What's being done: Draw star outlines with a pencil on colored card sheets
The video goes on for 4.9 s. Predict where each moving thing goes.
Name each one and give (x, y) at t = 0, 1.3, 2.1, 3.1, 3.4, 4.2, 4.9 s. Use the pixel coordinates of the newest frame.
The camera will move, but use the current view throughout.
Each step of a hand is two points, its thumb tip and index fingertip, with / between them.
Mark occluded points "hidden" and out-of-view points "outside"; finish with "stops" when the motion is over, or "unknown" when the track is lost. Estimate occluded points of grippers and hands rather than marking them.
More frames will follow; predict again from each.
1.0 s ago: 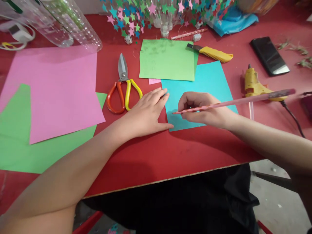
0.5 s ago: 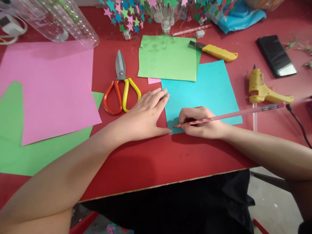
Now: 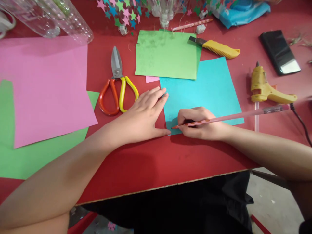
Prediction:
long pink pencil: (227, 118) (233, 116) (225, 123) (237, 126) (234, 131) (232, 114) (238, 91)
turquoise card sheet: (200, 96) (200, 96) (200, 96) (200, 96) (200, 96) (200, 95) (199, 115)
left hand: (171, 132)/(171, 94) (172, 133)/(172, 94) (171, 132)/(172, 94) (171, 132)/(171, 94) (172, 132)/(171, 94) (170, 131)/(171, 95) (179, 150)/(175, 122)
right hand: (182, 128)/(185, 130) (185, 128)/(191, 129) (179, 128)/(183, 130) (185, 125)/(190, 128) (186, 130)/(189, 133) (182, 117)/(187, 119) (184, 97)/(188, 97)

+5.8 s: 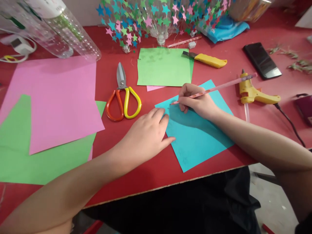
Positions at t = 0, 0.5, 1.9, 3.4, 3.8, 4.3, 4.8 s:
long pink pencil: (212, 90) (208, 101) (213, 97) (211, 106) (213, 105) (211, 110) (209, 113)
left hand: (175, 138)/(169, 119) (175, 132)/(168, 117) stops
right hand: (178, 102)/(181, 101) (177, 107)/(180, 109) (179, 106)/(184, 107) (180, 107)/(182, 108) (180, 106)/(185, 107) (179, 110)/(182, 110) (177, 112)/(180, 113)

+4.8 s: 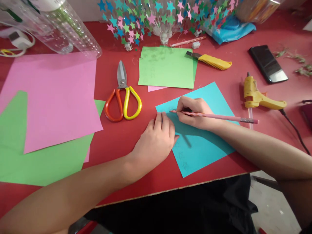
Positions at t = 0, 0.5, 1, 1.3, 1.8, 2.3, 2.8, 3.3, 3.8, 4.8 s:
long pink pencil: (212, 116) (219, 103) (219, 102) (218, 103) (219, 106) (225, 102) (224, 104) (218, 109) (222, 107) (222, 110)
right hand: (179, 114)/(182, 115) (183, 110)/(187, 110) (185, 113)/(189, 115) (183, 111)/(188, 113) (184, 110)/(188, 111) (186, 113)/(192, 113) (185, 113)/(190, 114) (182, 114)/(186, 115) (185, 111)/(190, 112) (184, 115)/(189, 116)

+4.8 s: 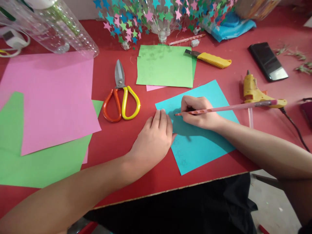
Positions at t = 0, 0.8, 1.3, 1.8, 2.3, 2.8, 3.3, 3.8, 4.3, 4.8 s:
long pink pencil: (222, 109) (230, 92) (218, 106) (217, 106) (217, 107) (222, 106) (223, 105) (217, 110) (217, 112) (222, 109)
left hand: (173, 132)/(169, 116) (172, 131)/(168, 115) (164, 124)/(164, 110) (155, 118)/(162, 110) stops
right hand: (184, 114)/(188, 115) (183, 103)/(188, 104) (182, 114)/(185, 116) (182, 117)/(185, 118) (181, 112)/(186, 114) (183, 115)/(188, 116) (185, 116)/(189, 117) (180, 116)/(184, 118) (179, 116)/(184, 118) (183, 113)/(188, 115)

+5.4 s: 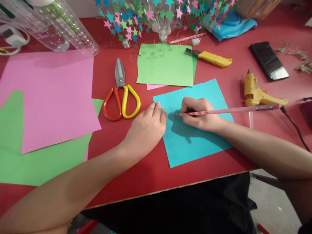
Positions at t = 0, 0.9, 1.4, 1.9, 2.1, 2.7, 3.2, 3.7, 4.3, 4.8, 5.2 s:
long pink pencil: (224, 111) (234, 90) (219, 109) (218, 109) (217, 109) (221, 109) (224, 106) (219, 112) (217, 116) (224, 113) (225, 114)
right hand: (184, 116)/(188, 116) (184, 98)/(189, 104) (181, 118)/(184, 120) (181, 120)/(185, 122) (180, 118)/(184, 120) (181, 116)/(185, 119) (184, 118)/(189, 120) (180, 120)/(185, 122) (178, 119)/(183, 121) (183, 117)/(188, 119) (184, 117)/(188, 119)

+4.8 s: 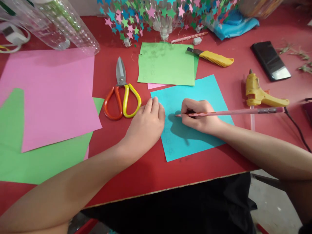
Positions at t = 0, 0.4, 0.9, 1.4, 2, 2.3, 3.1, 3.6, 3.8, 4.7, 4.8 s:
long pink pencil: (226, 113) (227, 114) (223, 121) (236, 93) (221, 112) (219, 113) (224, 112) (226, 109) (225, 108) (218, 121) (219, 121)
right hand: (184, 117)/(189, 118) (185, 117)/(189, 119) (184, 123)/(187, 126) (185, 103)/(189, 108) (183, 123)/(185, 125) (181, 123)/(184, 125) (182, 121)/(187, 123) (185, 123)/(190, 124) (185, 123)/(190, 124) (178, 125)/(182, 126) (179, 124)/(182, 126)

